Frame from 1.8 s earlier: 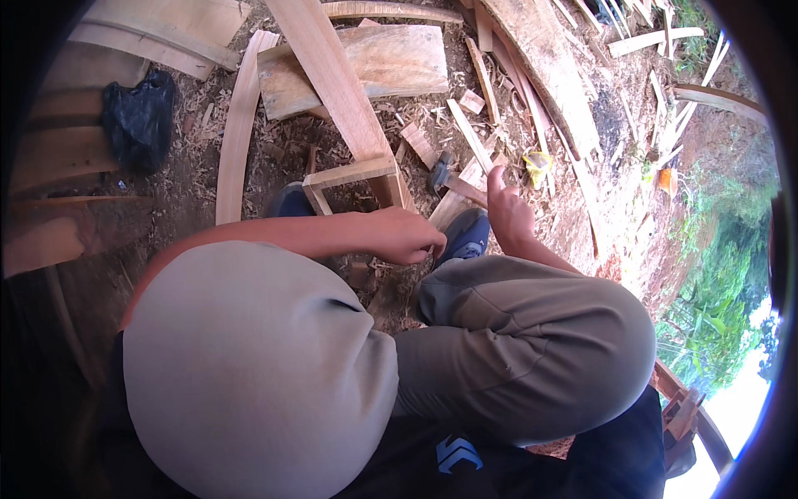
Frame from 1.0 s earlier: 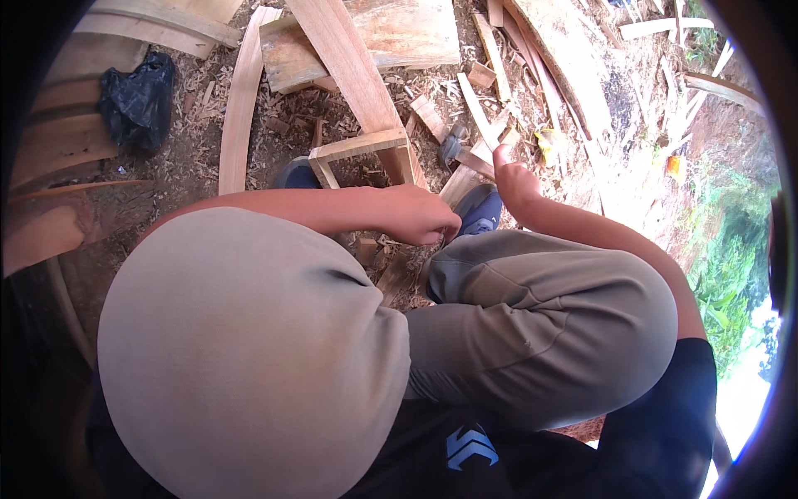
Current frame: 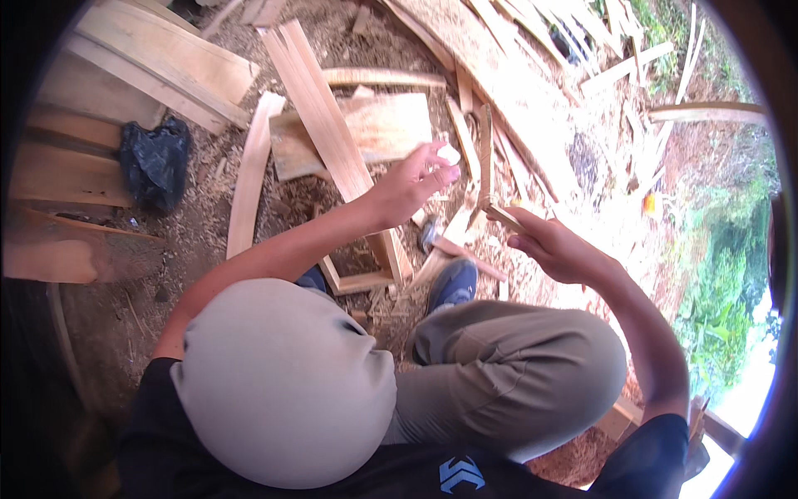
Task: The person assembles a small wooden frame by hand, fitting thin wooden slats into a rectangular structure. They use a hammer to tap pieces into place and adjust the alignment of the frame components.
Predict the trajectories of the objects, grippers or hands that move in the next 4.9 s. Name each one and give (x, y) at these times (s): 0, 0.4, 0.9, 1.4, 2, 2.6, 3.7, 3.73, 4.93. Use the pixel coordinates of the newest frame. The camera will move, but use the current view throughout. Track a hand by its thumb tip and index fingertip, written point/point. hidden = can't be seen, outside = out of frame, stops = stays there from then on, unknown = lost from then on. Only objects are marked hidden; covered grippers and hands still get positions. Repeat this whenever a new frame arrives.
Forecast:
short thin wooden slat: (485, 152) (448, 71) (339, 46) (335, 65) (381, 130) (293, 73) (349, 123) (351, 123) (355, 143)
long thin wooden strip: (505, 220) (573, 238) (546, 212) (447, 113) (553, 99) (389, 98) (576, 140) (577, 141) (525, 128)
left hand: (453, 171)/(452, 155) (453, 90)/(467, 73) (368, 60)/(369, 56) (303, 32)/(323, 43) (404, 62)/(405, 88) (237, 34)/(256, 34) (394, 130)/(377, 133) (393, 129)/(376, 131) (362, 89)/(361, 164)
right hand: (513, 240)/(501, 213) (514, 169)/(468, 160) (436, 105)/(407, 123) (425, 103)/(416, 117) (399, 167)/(409, 138) (358, 95)/(388, 123) (439, 116)/(456, 130) (438, 115)/(455, 130) (404, 122)/(414, 77)

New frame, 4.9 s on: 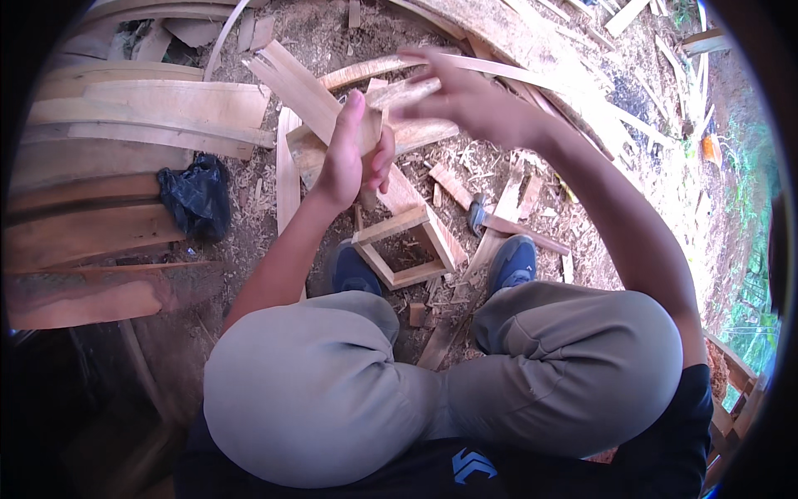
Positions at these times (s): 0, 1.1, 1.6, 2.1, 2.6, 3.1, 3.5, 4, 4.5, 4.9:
small rectangular wooden frame: (404, 247) (406, 247) (399, 222) (407, 194) (404, 175) (415, 160) (382, 154) (375, 155) (381, 151) (392, 149)
short thin wooden slat: (370, 140) (438, 232) (433, 190) (422, 138) (409, 129) (405, 135) (385, 136) (369, 142) (395, 138) (407, 132)
long thin wooden strip: (542, 82) (529, 107) stops
left hand: (347, 90)/(372, 163) (392, 229)/(384, 214) (379, 190)/(369, 179) (378, 165)/(367, 161) (371, 162)/(357, 161) (400, 175)/(389, 141) (344, 139)/(352, 130) (320, 147)/(335, 151) (367, 150)/(352, 130) (385, 149)/(367, 123)
right hand: (397, 112)/(406, 58) (444, 247)/(453, 235) (441, 207)/(434, 175) (437, 167)/(434, 132) (438, 153)/(428, 121) (454, 150)/(431, 120) (433, 144)/(434, 63) (452, 128)/(441, 103) (470, 119)/(467, 106) (480, 118)/(471, 94)

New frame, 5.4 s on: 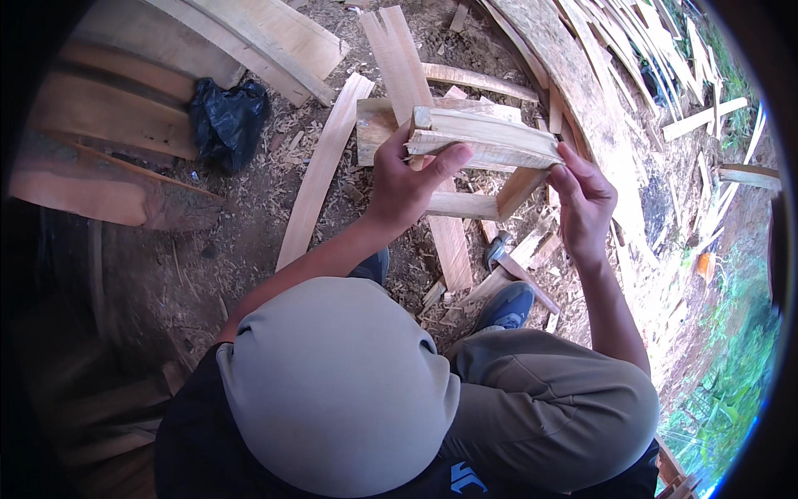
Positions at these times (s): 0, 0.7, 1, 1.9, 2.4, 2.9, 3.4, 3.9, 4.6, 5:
small rectangular wooden frame: (478, 168) (478, 167) (478, 169) (469, 194) (473, 191) (479, 177) (473, 176) (471, 177) (498, 180) (498, 153)
short thin wooden slat: (484, 151) (489, 157) (489, 158) (487, 155) (484, 151) (495, 160) (475, 155) (473, 155) (514, 143) (529, 126)
left hand: (466, 149)/(457, 131) (464, 156)/(457, 129) (467, 159)/(460, 130) (443, 133)/(439, 166) (438, 139)/(443, 163) (446, 155)/(447, 133) (407, 151)/(427, 154) (411, 146)/(428, 157) (498, 152)/(471, 134) (505, 115)/(488, 110)
right hand: (557, 172)/(557, 145) (561, 171)/(563, 145) (560, 174)/(561, 147) (542, 173)/(535, 162) (543, 170)/(538, 154) (555, 173)/(561, 172) (551, 169)/(549, 164) (546, 169)/(546, 171) (552, 163)/(547, 156) (550, 161)/(554, 154)

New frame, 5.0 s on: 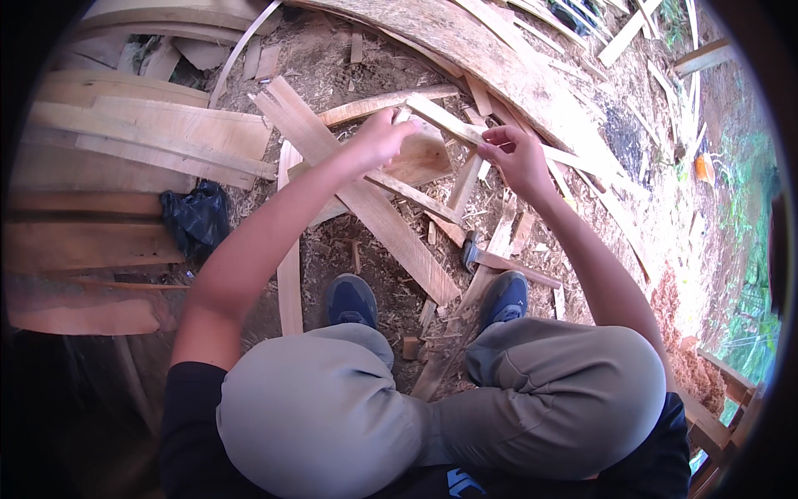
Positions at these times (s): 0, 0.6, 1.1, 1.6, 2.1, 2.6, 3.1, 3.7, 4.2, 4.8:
small rectangular wooden frame: (424, 165) (419, 160) (388, 144) (317, 208) (313, 213) (304, 215) stops
claw hammer with wooden handle: (505, 264) (505, 264) (505, 264) (505, 264) (505, 264) (505, 264) (496, 259) (501, 261) (561, 103) (473, 105)
short thin wooden slat: (449, 122) (516, 122) (517, 136) (490, 138) (460, 141) (408, 119) (405, 107) (417, 108) (413, 114) (420, 108)
left hand: (417, 125)/(405, 126) (394, 124)/(382, 107) (353, 118)/(345, 106) (303, 174)/(314, 149) (308, 188)/(320, 146) (415, 127)/(410, 117) (411, 125)/(407, 114) (422, 124)/(413, 117) (420, 127)/(411, 117) (426, 122)/(418, 112)
right hand: (482, 147)/(485, 137) (536, 140)/(526, 136) (528, 155)/(519, 161) (491, 174)/(486, 178) (477, 134)/(470, 117) (463, 143)/(467, 100) (526, 266)/(523, 262) (521, 263)/(522, 261) (578, 155)/(571, 150) (504, 147)/(519, 136)

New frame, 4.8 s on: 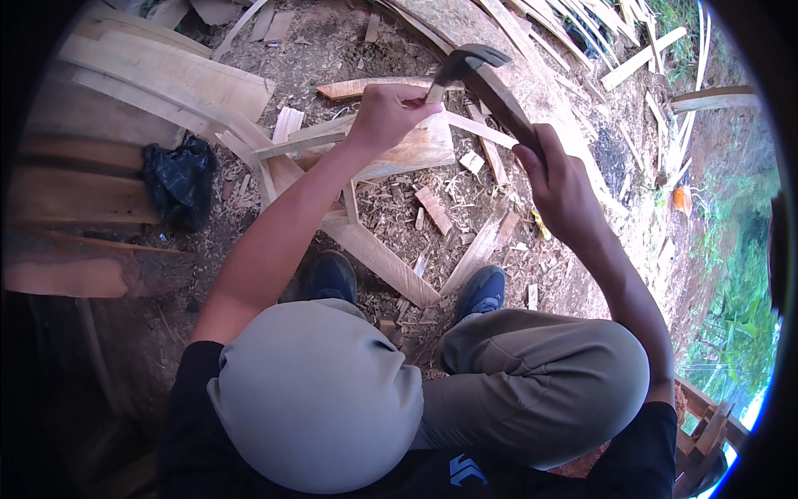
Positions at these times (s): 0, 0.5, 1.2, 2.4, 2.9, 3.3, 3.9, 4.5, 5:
claw hammer with wooden handle: (501, 102) (551, 67) hidden (513, 85) (509, 91) (547, 99) (567, 126) (525, 99) (570, 96)
short thin wooden slat: (434, 96) (435, 100) (450, 101) (516, 145) (454, 105) (454, 98) (408, 95) (440, 100) (446, 105)
left hand: (438, 110)/(430, 100) (437, 114)/(431, 100) (461, 108)/(450, 104) (491, 171)/(485, 154) (459, 119)/(449, 109) (459, 111)/(439, 115) (410, 102)/(411, 94) (448, 111)/(423, 117) (457, 113)/(426, 117)
right hand: (519, 146)/(533, 139) (543, 131)/(554, 127) (600, 171)/(594, 151) (541, 144)/(538, 112) (542, 139)/(542, 124) (556, 158)/(556, 145) (539, 166)/(549, 159) (547, 154)/(547, 138) (558, 157)/(565, 146)

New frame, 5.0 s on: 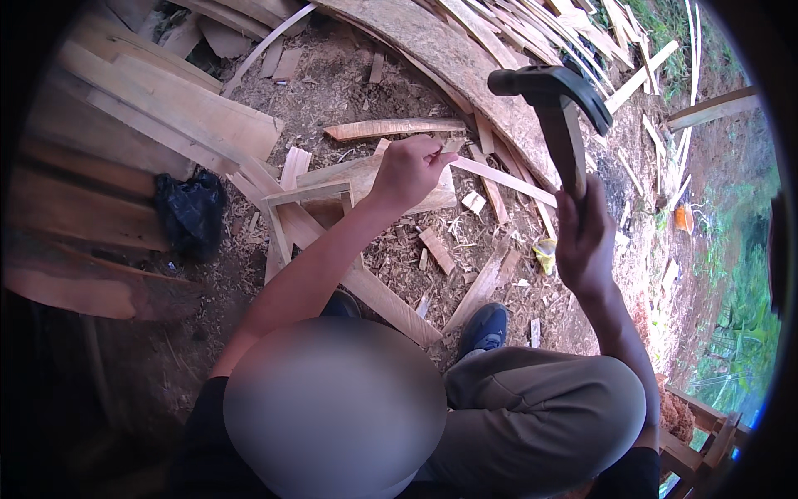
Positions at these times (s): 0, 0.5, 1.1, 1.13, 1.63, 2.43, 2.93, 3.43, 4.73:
claw hammer with wooden handle: (564, 140) (520, 156) (514, 151) (517, 144) (509, 160) (573, 131) (543, 137) (515, 163) (513, 155)
short thin wooden slat: (449, 148) (452, 145) (454, 143) (452, 145) (456, 144) (454, 140) (447, 141) (454, 143) (465, 141)
right hand: (555, 198)/(562, 186) (541, 202)/(549, 194) (542, 193)/(544, 188) (547, 191)/(549, 187) (531, 197)/(537, 191) (561, 188)/(565, 188) (555, 190)/(558, 186) (535, 206)/(541, 197) (536, 197)/(539, 193)

